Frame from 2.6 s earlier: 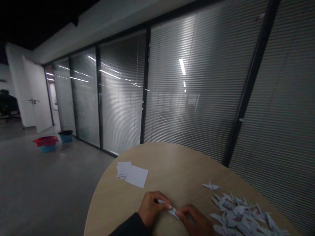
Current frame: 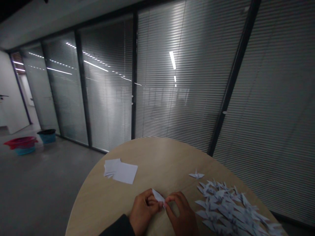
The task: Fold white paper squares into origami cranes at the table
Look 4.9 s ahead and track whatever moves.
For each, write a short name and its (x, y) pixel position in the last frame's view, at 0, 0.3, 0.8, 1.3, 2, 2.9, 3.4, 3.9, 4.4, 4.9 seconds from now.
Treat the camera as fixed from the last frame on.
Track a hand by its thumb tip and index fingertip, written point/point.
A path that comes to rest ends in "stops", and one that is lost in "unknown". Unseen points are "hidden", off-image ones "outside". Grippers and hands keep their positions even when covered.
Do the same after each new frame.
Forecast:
left hand: (166, 206)/(161, 204) (165, 208)/(162, 206) (167, 209)/(168, 198) (167, 209)/(168, 201) (163, 209)/(167, 204) (163, 202)/(162, 201) (164, 201)/(161, 201) (162, 202)/(164, 204) (163, 196)/(158, 197) (165, 201)/(162, 202)

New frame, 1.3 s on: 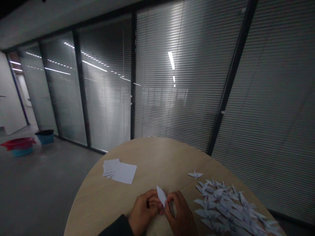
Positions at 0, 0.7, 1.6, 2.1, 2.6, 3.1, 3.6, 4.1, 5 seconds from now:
left hand: (165, 208)/(167, 200) (161, 208)/(165, 203) (162, 201)/(161, 200) (162, 200)/(159, 201) (161, 201)/(163, 203) (162, 195)/(157, 196) (164, 200)/(160, 201) (164, 201)/(160, 201) (167, 203)/(165, 200)
right hand: (170, 200)/(167, 205) (168, 202)/(165, 205) (166, 199)/(163, 203) (164, 200)/(163, 204) (163, 201)/(163, 203) (164, 200)/(161, 201) (162, 201)/(160, 205) (163, 200)/(162, 205) (165, 200)/(163, 206)

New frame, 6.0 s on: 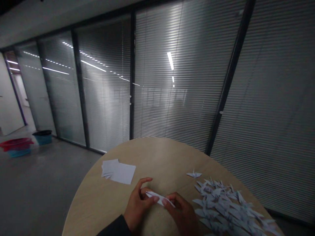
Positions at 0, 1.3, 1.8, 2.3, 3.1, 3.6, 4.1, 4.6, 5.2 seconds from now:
partly folded white paper crane: (160, 200) (158, 202) (159, 202) (160, 202) (160, 205) (158, 206) (156, 203) (153, 205) (154, 204)
left hand: (160, 198)/(153, 181) (161, 199)/(158, 197) (160, 196)/(157, 198) (154, 187)/(159, 196) (157, 190)/(157, 199) (161, 196)/(168, 204) (157, 192)/(162, 195) (152, 185)/(158, 199) (151, 183)/(157, 193)
right hand: (164, 199)/(164, 205) (160, 203)/(159, 208) (160, 201)/(157, 207) (161, 199)/(158, 209) (160, 200)/(158, 210) (158, 202)/(157, 209) (155, 207)/(153, 213) (152, 210)/(150, 215) (153, 210)/(153, 221)

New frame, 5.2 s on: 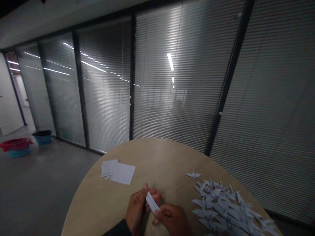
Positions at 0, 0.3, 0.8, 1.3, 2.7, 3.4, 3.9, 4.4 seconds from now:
partly folded white paper crane: (153, 204) (152, 204) (151, 203) (152, 199) (153, 199) (155, 206) (157, 213) (153, 207)
left hand: (150, 182)/(156, 193) (150, 182)/(156, 190) (150, 181)/(153, 189) (146, 179)/(153, 184) (157, 190)/(158, 200) (160, 197)/(158, 204) (162, 199)/(160, 212) unknown
right hand: (152, 210)/(152, 220) (154, 211)/(153, 221) (153, 211)/(154, 221) (156, 205)/(158, 217) (156, 209)/(153, 214) (160, 204)/(156, 208) (162, 203)/(157, 205) (158, 219)/(154, 204)

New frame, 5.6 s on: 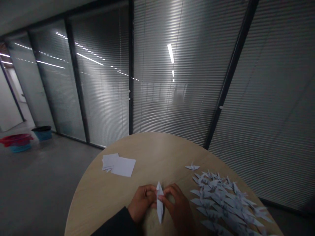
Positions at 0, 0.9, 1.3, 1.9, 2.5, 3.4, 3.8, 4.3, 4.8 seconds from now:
partly folded white paper crane: (159, 202) (160, 204) (159, 204) (159, 196) (158, 195) (157, 201) (157, 204) (154, 200) (155, 199)
left hand: (162, 195)/(160, 197) (162, 191)/(160, 202) (164, 193)/(160, 201) (160, 188)/(161, 191) (160, 187)/(161, 192) (161, 188)/(158, 194) (160, 185)/(159, 196) (157, 181)/(156, 192) (159, 185)/(156, 186)
right hand: (162, 195)/(162, 199) (163, 196)/(163, 201) (162, 198)/(162, 201) (157, 198)/(155, 196) (156, 196)/(154, 201) (153, 202)/(151, 211) (153, 204)/(150, 216) (150, 205)/(148, 212) unknown

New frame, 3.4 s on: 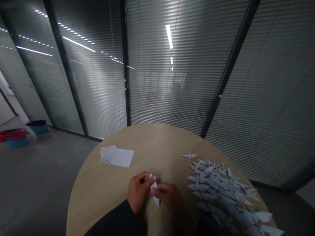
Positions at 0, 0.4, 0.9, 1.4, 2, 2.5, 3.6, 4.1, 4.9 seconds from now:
partly folded white paper crane: (155, 188) (155, 191) (152, 188) (153, 187) (160, 180) (158, 180) (159, 183) stops
left hand: (159, 176)/(156, 182) (157, 174)/(157, 183) (155, 170)/(154, 180) (157, 174)/(154, 174) (159, 180)/(162, 175) (158, 181)/(160, 174) (157, 181)/(163, 181) (158, 180)/(164, 183) (166, 189)/(156, 172)

